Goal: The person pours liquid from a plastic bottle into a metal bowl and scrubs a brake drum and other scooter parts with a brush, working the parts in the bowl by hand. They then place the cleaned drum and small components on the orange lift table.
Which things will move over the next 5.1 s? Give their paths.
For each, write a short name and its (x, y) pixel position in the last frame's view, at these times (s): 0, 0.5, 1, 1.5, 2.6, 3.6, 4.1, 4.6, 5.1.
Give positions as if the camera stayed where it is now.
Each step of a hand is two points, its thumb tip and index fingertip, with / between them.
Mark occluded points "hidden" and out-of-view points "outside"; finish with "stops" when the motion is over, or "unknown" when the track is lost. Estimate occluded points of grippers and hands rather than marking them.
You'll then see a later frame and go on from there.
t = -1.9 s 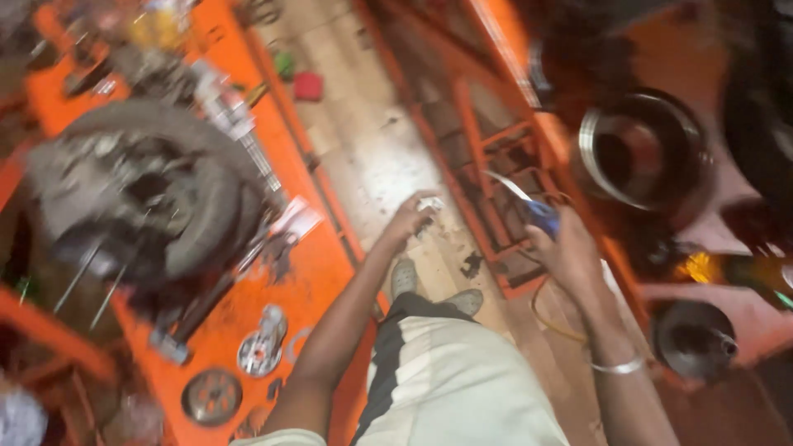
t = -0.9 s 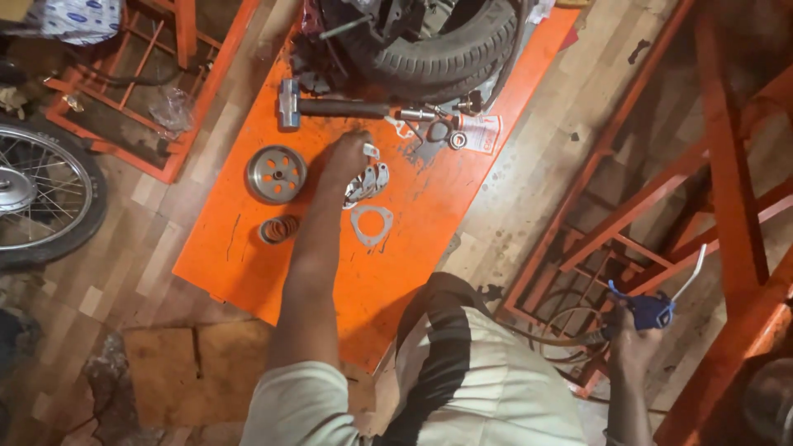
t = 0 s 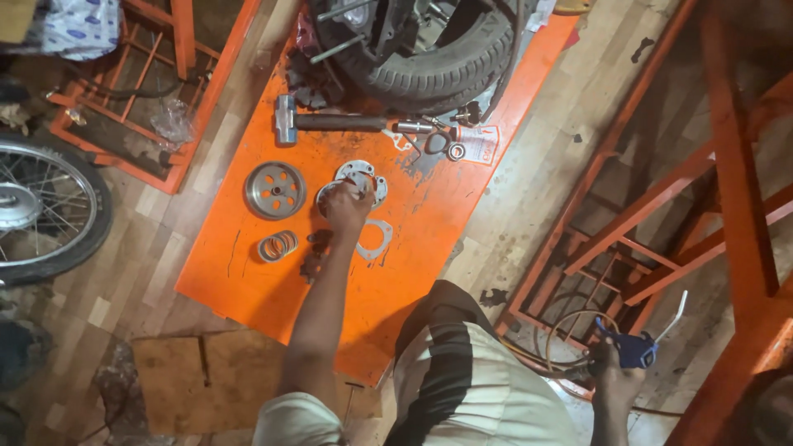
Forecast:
blue air blow gun: (633, 349) (639, 439) outside outside outside stops
round metal drum with slotted face: hidden hidden outside outside (691, 442) (791, 366) (774, 367) (780, 381) (768, 375)
left hand: (373, 190)/(354, 192) (444, 244)/(435, 236) (542, 235)/(534, 228) (605, 383)/(604, 376) outside outside outside outside outside
right hand: (610, 342)/(603, 338) (619, 412)/(617, 412) outside outside outside outside outside outside outside

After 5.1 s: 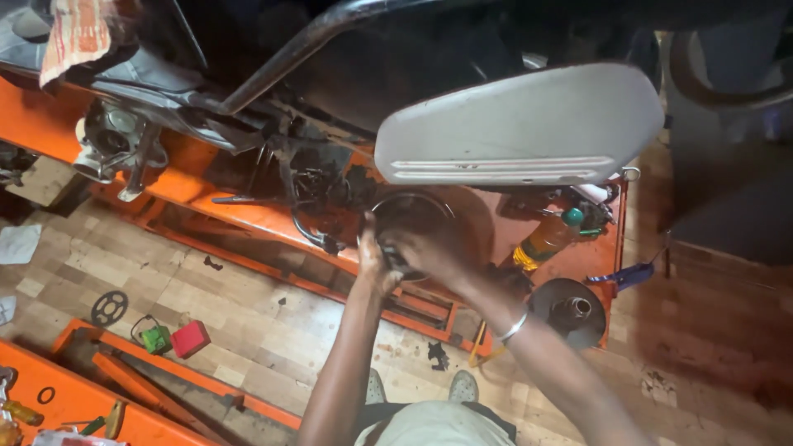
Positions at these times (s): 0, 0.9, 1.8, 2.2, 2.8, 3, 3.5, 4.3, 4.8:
round metal drum with slotted face: (395, 238) (392, 240) (399, 237) (388, 228) (385, 230) (386, 230) (376, 226) (398, 230) (400, 237)
left hand: (367, 210)/(403, 208) (363, 210)/(390, 203) (377, 212)/(396, 206) (357, 209)/(382, 202) (349, 213)/(370, 198) (352, 213)/(374, 202) (339, 212)/(367, 190) (363, 212)/(389, 200) (369, 217)/(392, 209)
right hand: (403, 235)/(395, 224) (393, 268)/(383, 251) (397, 239)/(398, 236) (402, 236)/(397, 233) (406, 255)/(397, 250) (398, 256)/(386, 250) (414, 225)/(404, 207) (431, 229)/(428, 217) (429, 230)/(427, 223)

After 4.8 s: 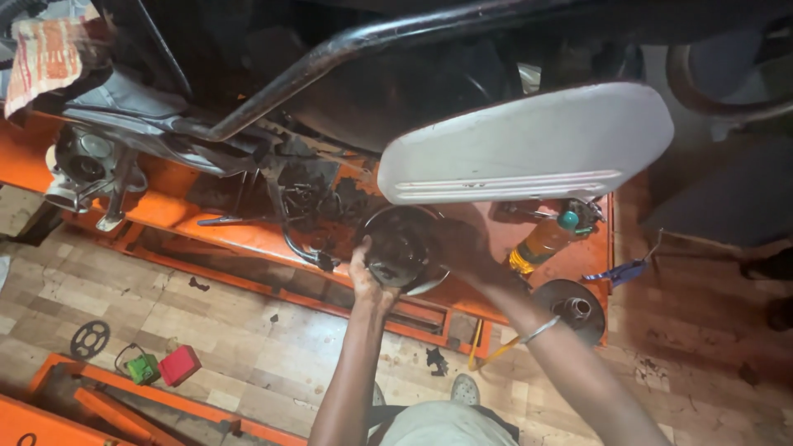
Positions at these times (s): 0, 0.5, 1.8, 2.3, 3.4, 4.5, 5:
round metal drum with slotted face: (395, 253) (403, 252) (399, 254) (389, 250) (390, 254) (374, 253) (391, 262)
left hand: (365, 237)/(388, 226) (395, 252)/(404, 242) (373, 233)/(397, 220) (364, 227)/(392, 216) (360, 239)/(377, 231) (336, 242)/(358, 224) (358, 245)/(386, 232)
right hand: (427, 245)/(423, 238) (424, 227)/(420, 224) (409, 249)/(415, 250) (408, 265)/(403, 258) (405, 271)/(402, 266) (416, 267)/(415, 257) (411, 250)/(408, 233)

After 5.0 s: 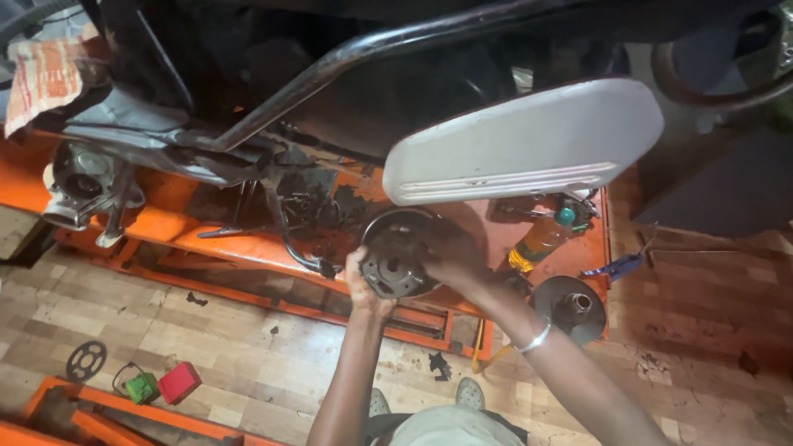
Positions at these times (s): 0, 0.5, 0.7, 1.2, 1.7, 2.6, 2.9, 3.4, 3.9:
round metal drum with slotted face: (394, 264) (411, 275) (408, 267) (398, 265) (397, 265) (397, 256) (389, 262) (389, 265) (406, 255)
left hand: (361, 248)/(388, 234) (384, 250)/(413, 239) (378, 246)/(404, 234) (366, 227)/(413, 229) (377, 229)/(412, 226) (367, 239)/(389, 221) (354, 246)/(380, 228) (352, 248)/(376, 231) (385, 234)/(392, 232)
right hand: (414, 250)/(410, 234) (433, 259)/(422, 242) (441, 264)/(434, 253) (405, 273)/(391, 257) (403, 276)/(395, 264) (412, 290)/(406, 276) (436, 284)/(430, 273) (425, 251)/(425, 242) (414, 239)/(416, 230)

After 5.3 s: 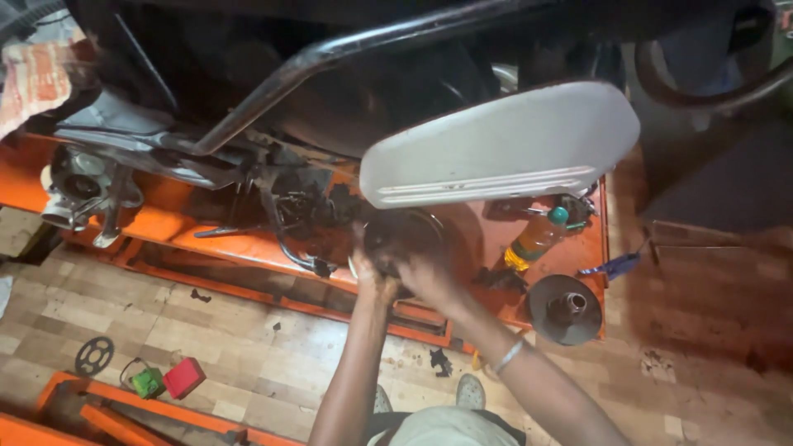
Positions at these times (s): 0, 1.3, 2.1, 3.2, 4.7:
left hand: (354, 225)/(374, 212) (357, 235)/(380, 224) (360, 231)/(378, 219) (351, 241)/(371, 229) (359, 226)/(375, 228)
right hand: (389, 257)/(380, 248) (423, 241)/(418, 231) (399, 244)/(398, 229) (412, 240)/(404, 234) (497, 226)/(496, 217)

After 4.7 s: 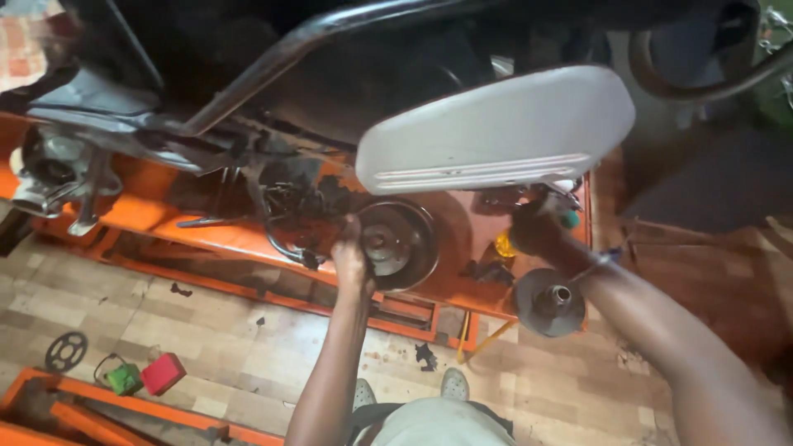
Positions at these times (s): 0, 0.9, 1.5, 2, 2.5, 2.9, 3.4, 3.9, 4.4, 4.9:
plastic bottle with teal label and amber liquid: (530, 232) (484, 251) (506, 271) (513, 276) (506, 262) (506, 267) (514, 265) (513, 259) (500, 276) (526, 244)
left hand: (349, 218)/(365, 221) (377, 240)/(378, 227) (367, 242)/(373, 233) (357, 238)/(358, 233) (364, 233)/(369, 223) (356, 221)/(392, 209) (351, 216)/(391, 214) (356, 211)/(396, 211) (360, 207)/(400, 206) (365, 218)/(393, 211)
right hand: (486, 220)/(484, 212) (459, 266)/(473, 249) (472, 280)/(483, 265) (485, 286)/(498, 269) (476, 269)/(476, 255) (469, 280)/(475, 267) (478, 268)/(485, 257) (478, 278)/(484, 259) (479, 279)/(490, 250) (499, 252)/(498, 242)

